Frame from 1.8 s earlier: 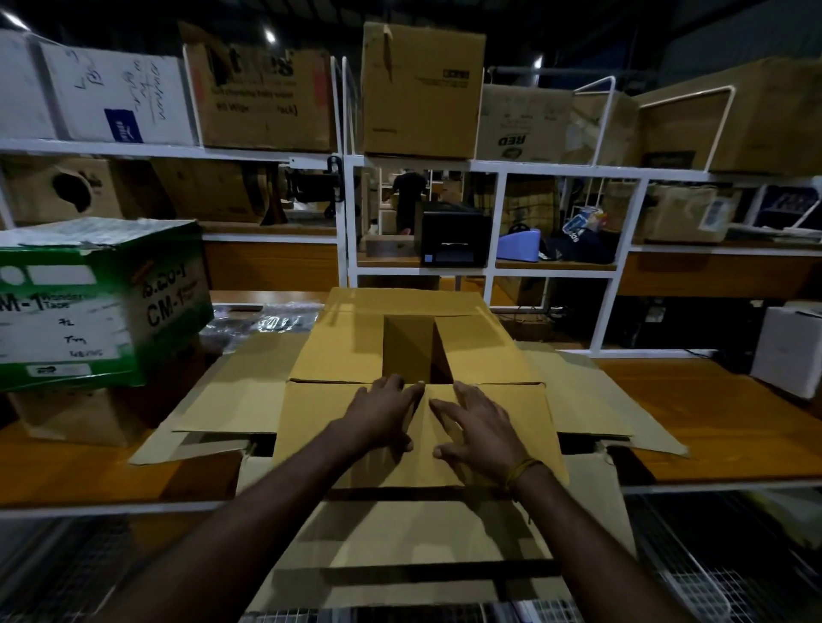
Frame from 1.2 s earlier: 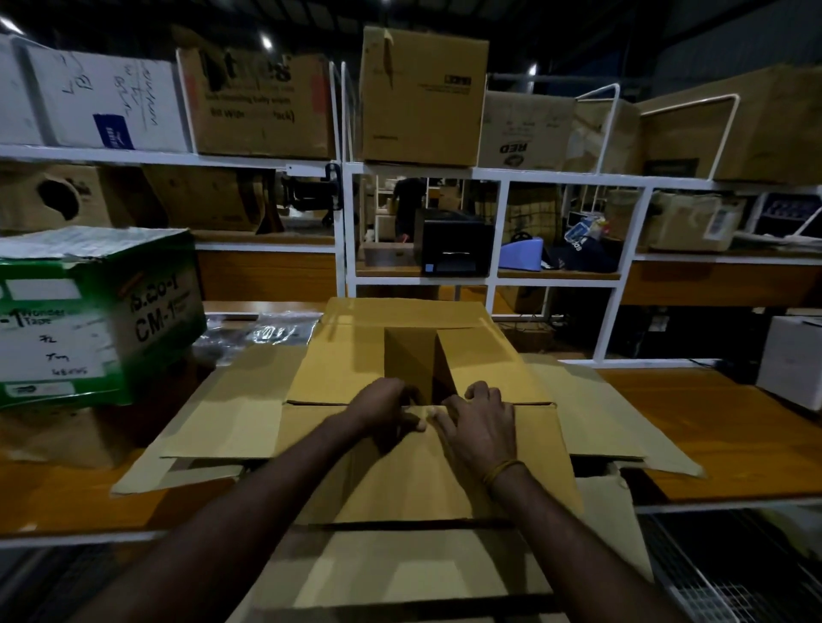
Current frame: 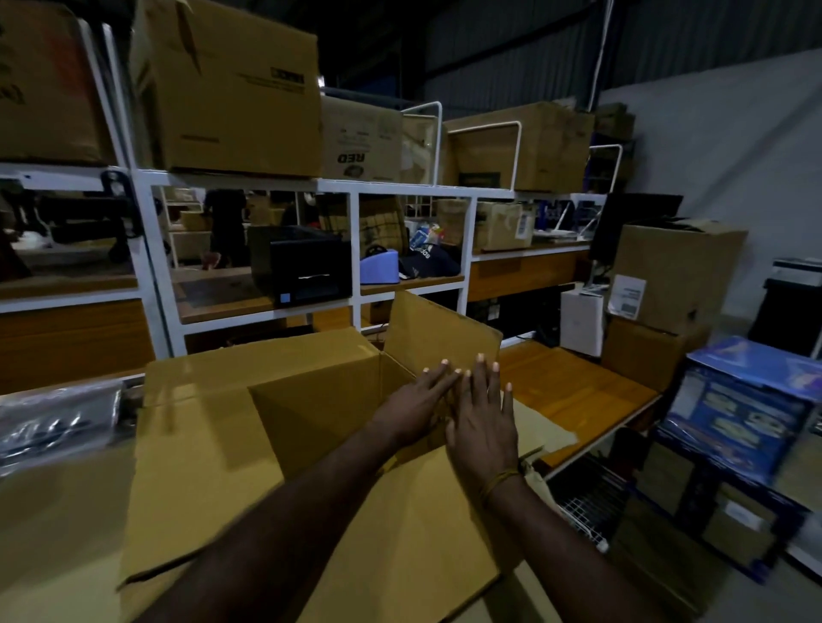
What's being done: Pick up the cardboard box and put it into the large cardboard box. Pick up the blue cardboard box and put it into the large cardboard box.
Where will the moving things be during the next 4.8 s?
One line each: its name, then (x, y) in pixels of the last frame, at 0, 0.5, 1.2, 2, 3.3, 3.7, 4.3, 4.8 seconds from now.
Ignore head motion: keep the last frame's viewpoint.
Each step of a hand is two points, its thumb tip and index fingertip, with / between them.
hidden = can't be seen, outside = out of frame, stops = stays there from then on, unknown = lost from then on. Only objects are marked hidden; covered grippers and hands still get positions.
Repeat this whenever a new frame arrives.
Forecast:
yellow-brown cardboard box: (327, 450) (324, 451) (326, 463) (369, 464) (346, 475) (336, 484) (323, 480) (323, 480)
left hand: (438, 416)/(456, 368) (457, 415)/(462, 401) (456, 416)/(460, 398) (325, 490)/(315, 474) (182, 570)/(122, 549) (184, 576)/(141, 571) (252, 475)/(229, 435) (502, 432)/(488, 383)
right hand: (448, 418)/(472, 369) (465, 414)/(472, 410) (465, 417)/(463, 412) (355, 472)/(339, 475) (181, 535)/(112, 523) (182, 533)/(109, 539) (285, 470)/(261, 428) (523, 425)/(517, 382)

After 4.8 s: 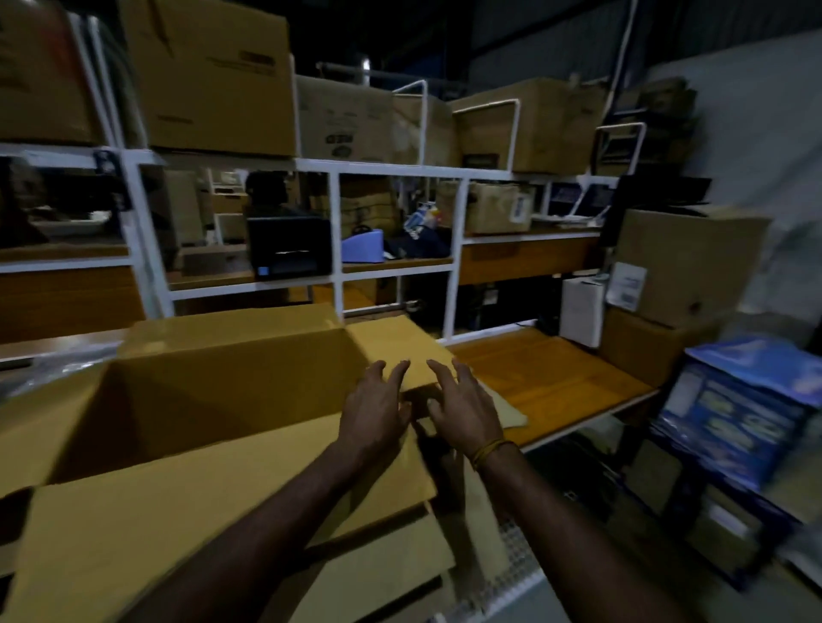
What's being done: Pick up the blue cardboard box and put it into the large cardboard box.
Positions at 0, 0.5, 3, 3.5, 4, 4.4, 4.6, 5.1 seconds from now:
blue Wonder 555 tape box: (742, 409) (742, 409) (749, 408) (757, 413) (795, 415) (788, 395) (785, 394) (796, 384)
left hand: (410, 400)/(404, 354) (621, 421)/(622, 370) (717, 374)/(722, 352) (723, 369)/(715, 339) (749, 345)/(749, 328) (757, 334)/(753, 320) (758, 337)/(748, 322) (752, 387)/(744, 368)
right hand: (433, 396)/(433, 355) (650, 426)/(663, 387) (820, 397)/(815, 389) outside outside (806, 416)/outside (810, 429)/outside (815, 422)/outside

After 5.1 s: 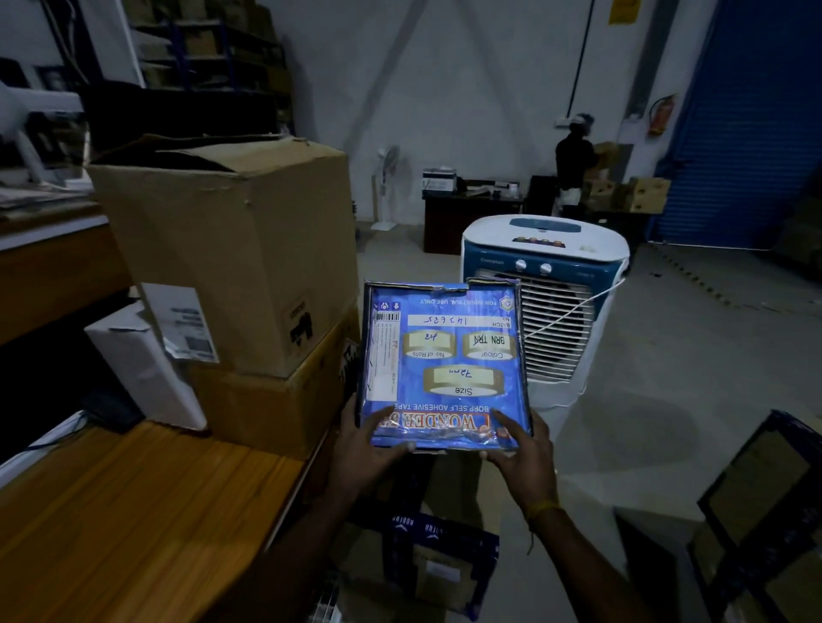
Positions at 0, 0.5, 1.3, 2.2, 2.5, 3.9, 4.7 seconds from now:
blue Wonder 555 tape box: (443, 366) (447, 390) (511, 488) outside outside outside outside
left hand: (411, 452)/(393, 414) (393, 486)/(392, 456) outside unknown
right hand: (484, 458)/(495, 415) (498, 507)/(500, 450) outside outside/(163, 564) outside/(224, 487) outside outside

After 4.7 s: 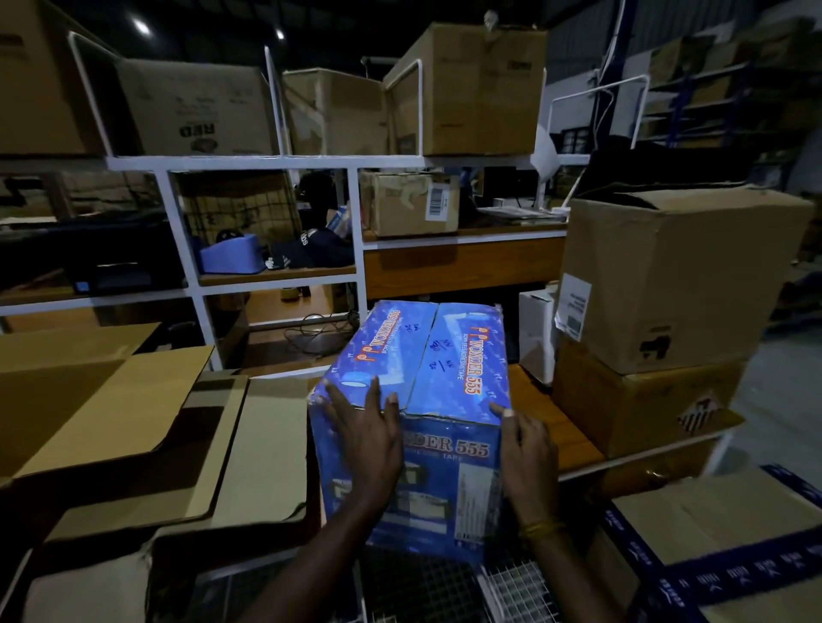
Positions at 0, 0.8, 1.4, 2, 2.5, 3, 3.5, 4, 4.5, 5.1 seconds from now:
blue Wonder 555 tape box: (417, 417) (412, 412) (444, 404) (442, 404) (438, 395) (457, 396) (486, 327) (330, 226) outside outside
left hand: (392, 394)/(377, 380) (492, 447)/(457, 413) (417, 443)/(410, 415) (347, 408)/(354, 375) (375, 398)/(359, 369) (385, 405)/(368, 377) (370, 375)/(359, 343) (157, 362)/(112, 317) outside outside
right hand: (504, 413)/(489, 405) (511, 451)/(489, 416) (471, 417)/(461, 400) (504, 399)/(516, 369) (507, 385)/(523, 350) (531, 391)/(547, 368) (574, 366)/(606, 340) (480, 346)/(514, 305) outside outside

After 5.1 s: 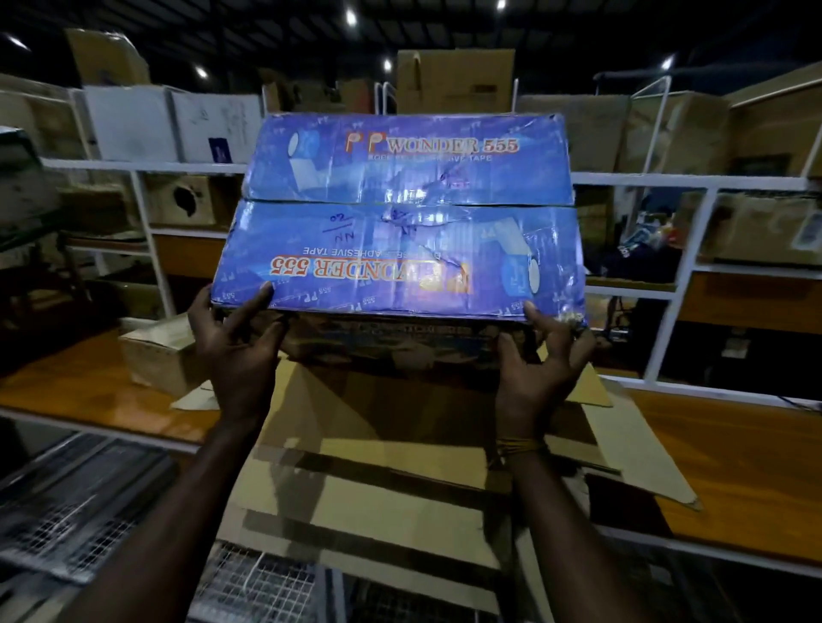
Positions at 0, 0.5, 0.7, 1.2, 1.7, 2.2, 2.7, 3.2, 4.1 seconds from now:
blue Wonder 555 tape box: (405, 238) (410, 283) (401, 289) (413, 310) (408, 327) (410, 332) (411, 334) (411, 335) (420, 330)
left hand: (285, 316)/(265, 287) (320, 274)/(307, 240) (318, 287)/(306, 254) (335, 310)/(329, 283) (335, 344)/(325, 329) (371, 317)/(380, 316) (382, 315)/(390, 313) (393, 311)/(395, 307) (402, 289)/(418, 258)
right hand: (499, 328)/(527, 305) (476, 287)/(503, 270) (469, 286)/(492, 268) (473, 318)/(496, 302) (461, 359)/(483, 347) (422, 327)/(432, 332) (436, 322)/(433, 318) (432, 314)/(424, 305) (444, 297)/(433, 260)

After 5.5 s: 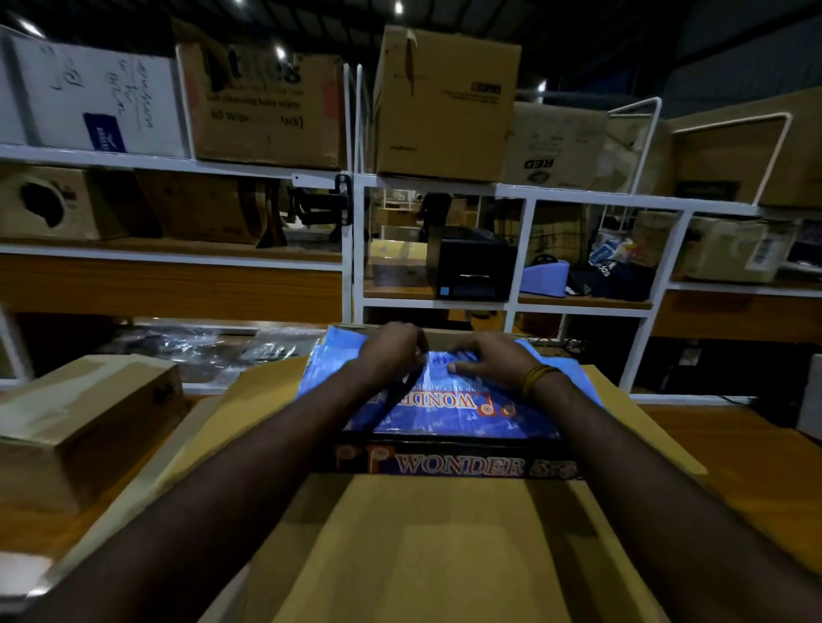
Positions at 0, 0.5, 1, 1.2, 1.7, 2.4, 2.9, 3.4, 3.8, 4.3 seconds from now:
blue Wonder 555 tape box: (450, 405) (477, 410) (464, 446) (458, 457) (454, 444) (443, 438) (440, 431) (442, 435) (441, 441) (445, 445)
left hand: (420, 357)/(422, 353) (444, 350)/(446, 324) (448, 529)/(457, 450) (454, 573)/(448, 455) (442, 463)/(441, 419) (483, 412)/(484, 390) (538, 355)/(546, 324) (584, 420)/(602, 392) (574, 415)/(593, 408) (498, 408)/(505, 398)
right hand: (449, 368)/(450, 354) (483, 357)/(489, 336) (492, 541)/(471, 466) (484, 537)/(469, 465) (500, 457)/(491, 425) (512, 404)/(522, 380) (583, 406)/(576, 344) (605, 418)/(626, 392) (606, 421)/(612, 425) (532, 428)/(527, 433)

